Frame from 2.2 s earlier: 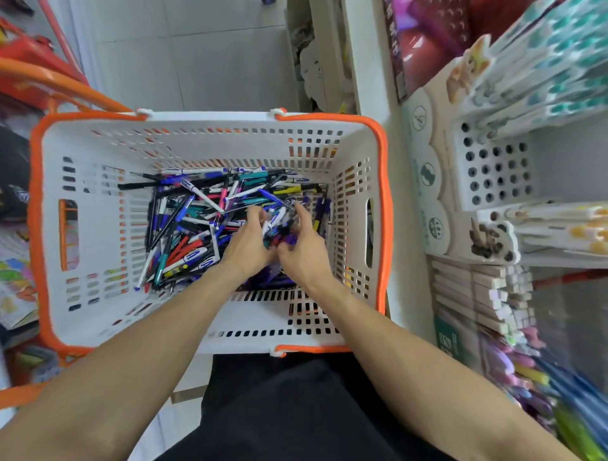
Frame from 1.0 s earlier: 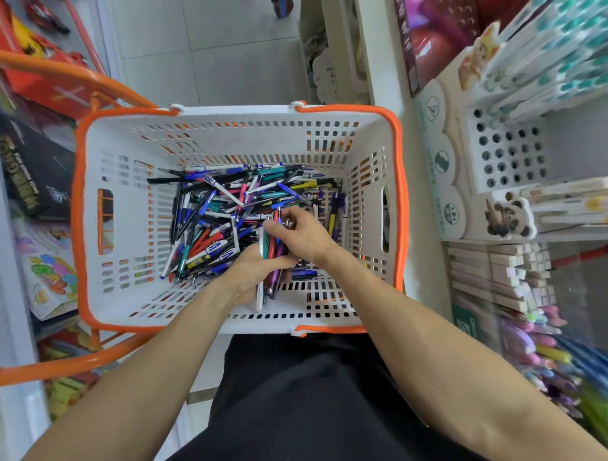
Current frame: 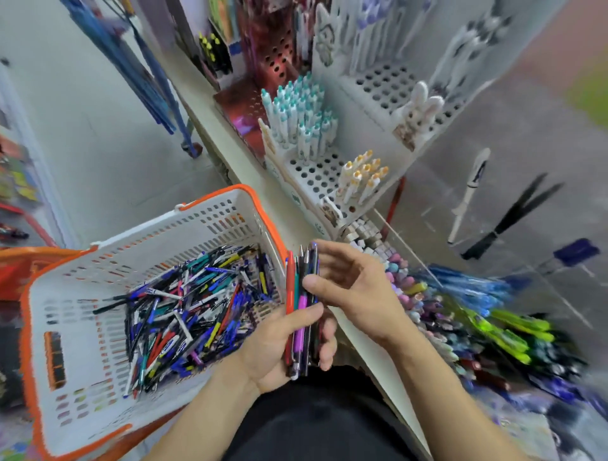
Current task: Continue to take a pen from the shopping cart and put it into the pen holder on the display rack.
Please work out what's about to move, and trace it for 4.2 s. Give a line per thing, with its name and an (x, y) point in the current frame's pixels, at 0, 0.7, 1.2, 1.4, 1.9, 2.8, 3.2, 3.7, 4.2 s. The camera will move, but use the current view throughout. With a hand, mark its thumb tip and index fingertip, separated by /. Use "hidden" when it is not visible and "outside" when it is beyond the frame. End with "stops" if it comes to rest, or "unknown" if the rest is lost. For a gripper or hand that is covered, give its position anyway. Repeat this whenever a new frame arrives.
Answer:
bunch of assorted pens: (300, 312) (438, 345) (453, 319) (459, 329) (484, 353) (513, 332) (495, 350) (508, 385) (493, 351)
blue pen with black grip: (313, 276) (577, 314) (474, 317) (464, 335) hidden hidden hidden hidden hidden
teal pen with black grip: (296, 290) (434, 318) hidden hidden hidden (535, 323) (482, 373) (479, 408) (477, 373)
slim red pen: (290, 304) (424, 331) (443, 310) (445, 313) (488, 335) (506, 305) (487, 333) (492, 368) (487, 329)
white pen with blue markings: hidden hidden hidden hidden (484, 325) (500, 301) (494, 314) (522, 355) outside
left hand: (334, 312)/(332, 322) (486, 363)/(481, 350) (518, 341)/(486, 316) (499, 352)/(482, 343) (512, 385)/(499, 387) (570, 340)/(523, 345) (527, 387)/(525, 373) (521, 422)/(538, 410) (566, 383)/(515, 370)
right hand: (305, 285)/(309, 249) (593, 314)/outside (462, 355)/(485, 370) (488, 341)/(508, 351) (528, 329)/(538, 308) (526, 378)/(544, 385) (580, 356)/(585, 340) (565, 340)/(568, 338) outside

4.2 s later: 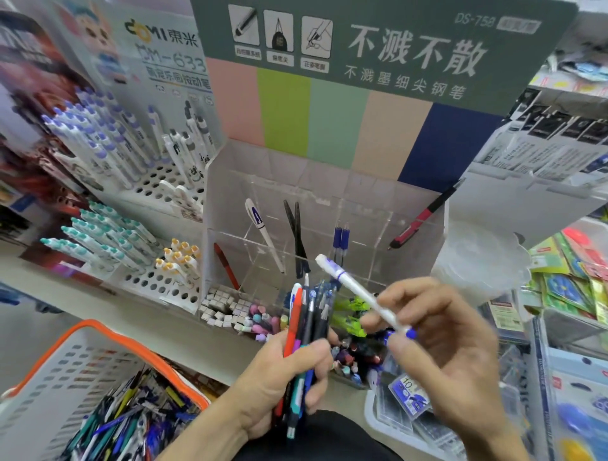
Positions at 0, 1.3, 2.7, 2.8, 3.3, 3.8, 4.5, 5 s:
bunch of assorted pens: (302, 356) (322, 384) (301, 379) (296, 378) (278, 368) (274, 358) (279, 383) (271, 382)
blue pen with black grip: hidden (344, 404) (320, 405) (314, 399) (300, 385) (296, 380) (273, 409) (273, 402)
slim black pen: hidden hidden (372, 215) (343, 215) (303, 241) (296, 241) (296, 241) hidden
slim black pen: hidden hidden hidden hidden hidden hidden (299, 327) (320, 219)
teal pen with black grip: (298, 385) (332, 399) hidden hidden hidden hidden hidden hidden
white pen with blue markings: (365, 296) (299, 387) (282, 383) (277, 378) (262, 372) (258, 363) (262, 361) (257, 374)
left hand: (340, 351)/(336, 354) (321, 349)/(347, 362) (332, 382)/(337, 357) (329, 376)/(334, 353) (307, 361)/(314, 342) (302, 349)/(305, 326) (311, 378)/(324, 353) (304, 376)/(315, 343)
right hand: (386, 334)/(403, 326) (319, 350)/(316, 314) (390, 202)/(404, 185) (355, 204)/(363, 184) (306, 230)/(305, 207) (301, 329)/(303, 304) (305, 290)/(295, 292) (348, 186)/(346, 178)

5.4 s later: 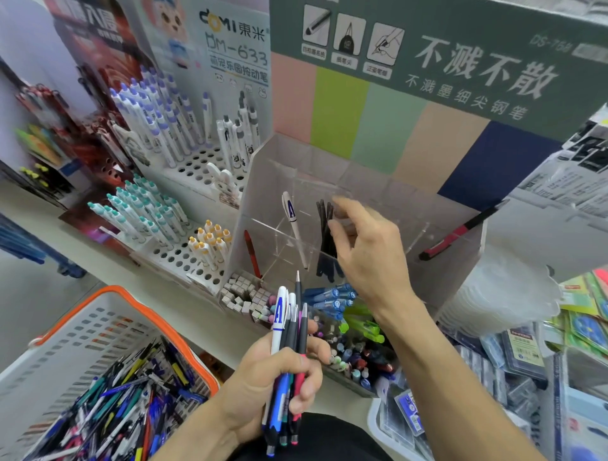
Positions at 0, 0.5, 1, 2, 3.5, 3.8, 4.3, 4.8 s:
bunch of assorted pens: (287, 366) (293, 370) (296, 361) (299, 359) (305, 355) (306, 356) (305, 360) (286, 354)
blue pen with black grip: (282, 388) (284, 392) (302, 370) (314, 369) (378, 195) (355, 186) stops
purple pen with black grip: (298, 318) (322, 329) (446, 244) (411, 214) hidden (411, 208) stops
pink pen with black grip: (300, 375) (301, 385) (306, 368) (311, 396) (318, 366) (320, 364) (326, 368) (378, 160)
teal pen with black grip: hidden hidden hidden hidden hidden (313, 362) (314, 367) (298, 365)
purple pen with black grip: hidden hidden hidden (297, 361) (305, 374) (303, 374) (300, 381) (287, 368)
white pen with blue markings: hidden hidden hidden (299, 313) (308, 322) (313, 320) (314, 324) (294, 317)
slim red pen: hidden hidden hidden (288, 322) (299, 326) (302, 323) (304, 327) (286, 317)
white pen with blue markings: (276, 347) (285, 346) (285, 351) (285, 351) (294, 349) (294, 350) (294, 352) (277, 344)
left hand: (316, 370)/(323, 328) (321, 376)/(343, 368) (325, 330)/(330, 337) (325, 341)/(330, 351) (340, 343)/(344, 320) (334, 349)/(353, 329) (335, 360)/(359, 342) (319, 337)/(327, 319)
right hand: (335, 222)/(334, 200) (329, 292)/(324, 282) (475, 237)/(513, 228) (424, 214)/(425, 199) (397, 177)/(403, 156) (343, 259)/(341, 253) (342, 313)/(347, 302) (419, 143)/(434, 136)

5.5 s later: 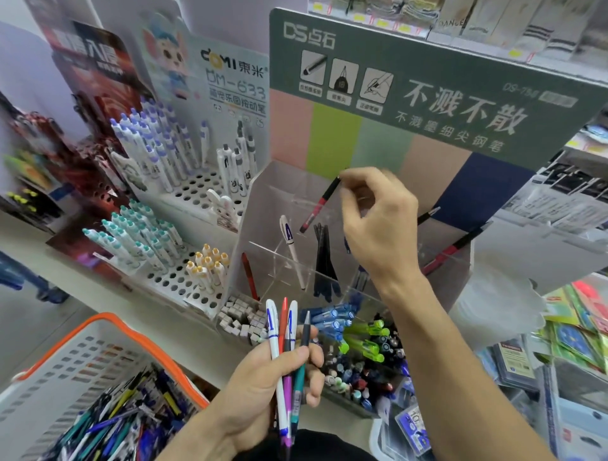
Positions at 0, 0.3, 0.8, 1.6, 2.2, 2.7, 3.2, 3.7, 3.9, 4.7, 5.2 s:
bunch of assorted pens: (287, 371) (289, 374) (290, 377) (265, 372) (281, 370) (288, 389) (286, 386) (290, 384) (290, 385) (285, 365) (295, 359)
teal pen with black grip: (300, 373) (303, 372) (312, 370) (288, 185) stops
purple pen with black grip: (288, 390) (291, 394) (292, 406) (265, 404) (287, 395) (304, 400) (313, 377) (328, 375) (327, 378) (357, 324) (438, 284)
white pen with blue markings: (292, 333) (295, 338) (297, 344) (273, 337) (292, 341) (314, 350) (304, 348) (308, 351) (312, 350) (296, 337) (305, 336)
slim red pen: (283, 337) (285, 338) (288, 343) (282, 334) (277, 327) (276, 421) (276, 415) (280, 390) (282, 380) (288, 345) (297, 377)
white pen with blue markings: (276, 366) (280, 366) (282, 372) (258, 368) (274, 365) (278, 389) (277, 387) (283, 388) (284, 388) (277, 371) (285, 365)
left hand: (316, 356)/(325, 335) (318, 354)/(329, 351) (323, 362)/(334, 353) (287, 336)/(295, 374) (308, 349)/(308, 360) (314, 372)/(325, 356) (312, 370)/(324, 360) (325, 380)/(330, 366) (324, 374)/(333, 378) (313, 340)/(315, 374) (311, 342)/(326, 337)
right hand: (350, 188)/(343, 175) (315, 309)/(311, 284) (328, 325)/(326, 307) (306, 156)/(308, 147) (292, 316)/(292, 303) (325, 332)/(325, 313) (338, 325)/(345, 302) (328, 330)/(326, 315) (328, 334)/(326, 306) (380, 297)/(388, 282) (458, 268)/(479, 262)

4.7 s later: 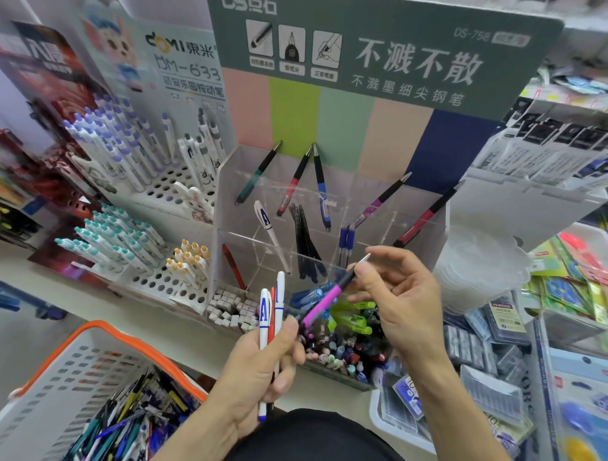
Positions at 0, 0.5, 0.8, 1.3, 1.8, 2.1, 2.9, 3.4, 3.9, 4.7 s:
bunch of assorted pens: (271, 347) (281, 340) (281, 344) (288, 342) (288, 344) (291, 345) (285, 342) (277, 338) (274, 350) (261, 349)
purple pen with black grip: (331, 297) (405, 245) (424, 240) (414, 249) (384, 202) (379, 201) stops
pink pen with black grip: (426, 218) (426, 218) (426, 218) (426, 218) (426, 218) (418, 221) (322, 144) (286, 186) stops
white pen with blue markings: (279, 318) (290, 317) (290, 319) (300, 314) (303, 326) (307, 328) (299, 322) (292, 320) (315, 278) (259, 216)
slim red pen: (273, 328) (284, 357) (280, 344) (288, 345) (288, 340) (292, 338) (284, 337) (274, 337) (277, 337) (263, 337)
white pen with blue markings: (263, 354) (271, 347) (273, 351) (276, 351) (277, 353) (280, 355) (274, 351) (267, 352) (268, 354) (255, 356)
left hand: (296, 320)/(303, 352) (295, 321)/(311, 316) (301, 334)/(307, 315) (300, 328)/(317, 321) (304, 330)/(327, 324) (308, 333)/(328, 328) (303, 326)/(324, 323) (291, 328)/(302, 317) (292, 321)/(313, 325) (268, 327)/(288, 325)
right hand: (358, 269)/(365, 253) (432, 230)/(452, 221) (460, 225)/(481, 223) (450, 223)/(463, 223) (416, 177)/(422, 158) (434, 197)/(449, 181) (356, 117)/(373, 109) (305, 193)/(298, 189) (322, 246)/(337, 231) (255, 239)/(251, 239)

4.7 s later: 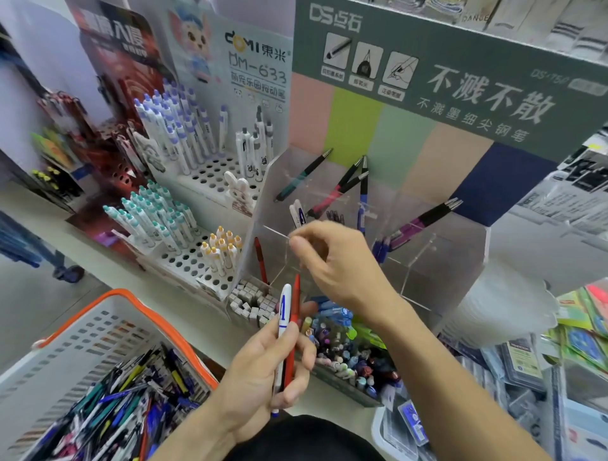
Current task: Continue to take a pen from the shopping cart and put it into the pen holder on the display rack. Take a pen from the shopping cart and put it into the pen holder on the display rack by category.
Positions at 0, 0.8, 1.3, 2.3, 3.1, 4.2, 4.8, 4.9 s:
slim red pen: (293, 333) (281, 235) (258, 257) (258, 257) hidden hidden hidden hidden
white pen with blue markings: (280, 350) (271, 348) (260, 310) hidden hidden hidden hidden hidden
left hand: (296, 325)/(316, 325) (284, 321)/(296, 334) (267, 305)/(283, 313) (239, 355)/(246, 355) outside outside outside outside
right hand: (296, 237)/(290, 238) (288, 222)/(293, 214) (275, 247)/(264, 253) (287, 229)/(287, 209) outside/(144, 444) (33, 459)/(46, 459) outside/(44, 453) outside/(41, 442)

